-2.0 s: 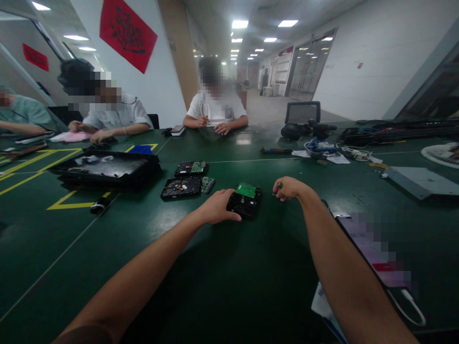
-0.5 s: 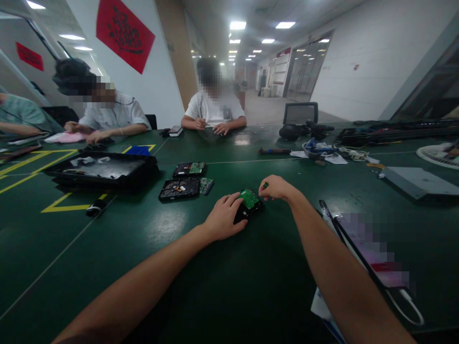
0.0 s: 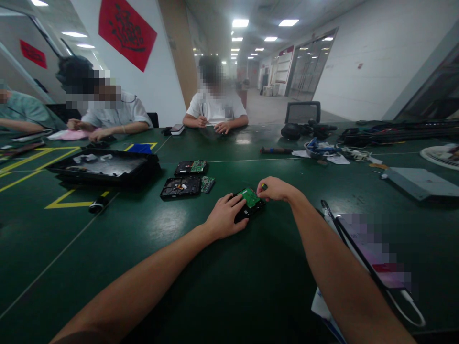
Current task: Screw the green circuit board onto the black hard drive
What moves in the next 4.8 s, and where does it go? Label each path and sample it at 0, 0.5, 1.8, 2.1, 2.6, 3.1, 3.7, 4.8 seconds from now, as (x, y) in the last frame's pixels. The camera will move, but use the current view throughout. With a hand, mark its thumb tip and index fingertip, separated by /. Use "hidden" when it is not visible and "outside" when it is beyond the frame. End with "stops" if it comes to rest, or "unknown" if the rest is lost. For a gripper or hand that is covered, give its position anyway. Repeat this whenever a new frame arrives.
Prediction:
yellow and black screwdriver: (265, 188) (262, 189) (263, 188) (265, 188) (264, 189) (265, 188) (265, 191) (258, 195)
left hand: (246, 221)/(247, 199) (247, 221)/(247, 199) (247, 221)/(248, 200) (247, 220)/(248, 199) (248, 220)/(248, 199) (250, 220)/(248, 199) (255, 232)/(250, 204) (256, 235)/(253, 205)
right hand: (260, 196)/(258, 195) (258, 198)/(257, 197) (258, 196)/(257, 195) (260, 196)/(260, 196) (257, 196)/(260, 198) (258, 195)/(260, 198) (256, 196)/(255, 195) (254, 207)/(256, 203)

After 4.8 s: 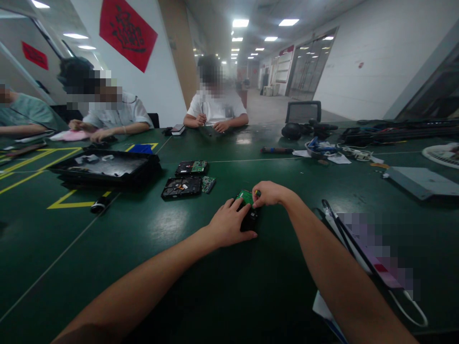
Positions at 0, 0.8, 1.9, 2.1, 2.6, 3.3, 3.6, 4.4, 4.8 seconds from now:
yellow and black screwdriver: (258, 195) (263, 190) (268, 193) (268, 192) (269, 191) (268, 189) (271, 181) (262, 169) (259, 172)
left hand: (256, 235)/(253, 204) (256, 236)/(252, 203) (236, 196)/(235, 194) (236, 196)/(235, 193) (236, 196)/(236, 192) (239, 196)/(238, 184) (245, 201)/(248, 186) (244, 203)/(247, 193) (244, 203)/(247, 194)
right hand: (254, 207)/(256, 203) (257, 200)/(260, 198) (260, 199)/(261, 200) (259, 198)/(260, 198) (261, 198)/(261, 199) (258, 195)/(256, 194) (258, 181)/(260, 184) (259, 169)/(261, 162) (255, 174)/(257, 167)

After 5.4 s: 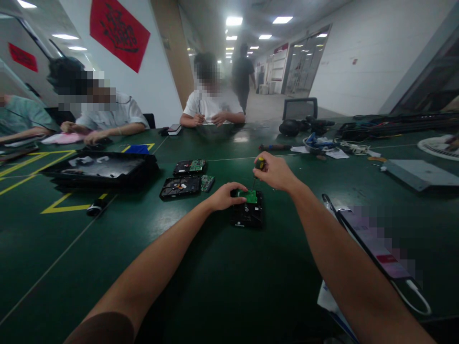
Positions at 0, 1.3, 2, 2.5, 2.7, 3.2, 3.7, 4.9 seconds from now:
right hand: (255, 170)/(256, 165) (255, 159)/(254, 165) (254, 159)/(251, 165) (252, 162)/(252, 168) (253, 162)/(252, 166) (256, 158)/(252, 164) stops

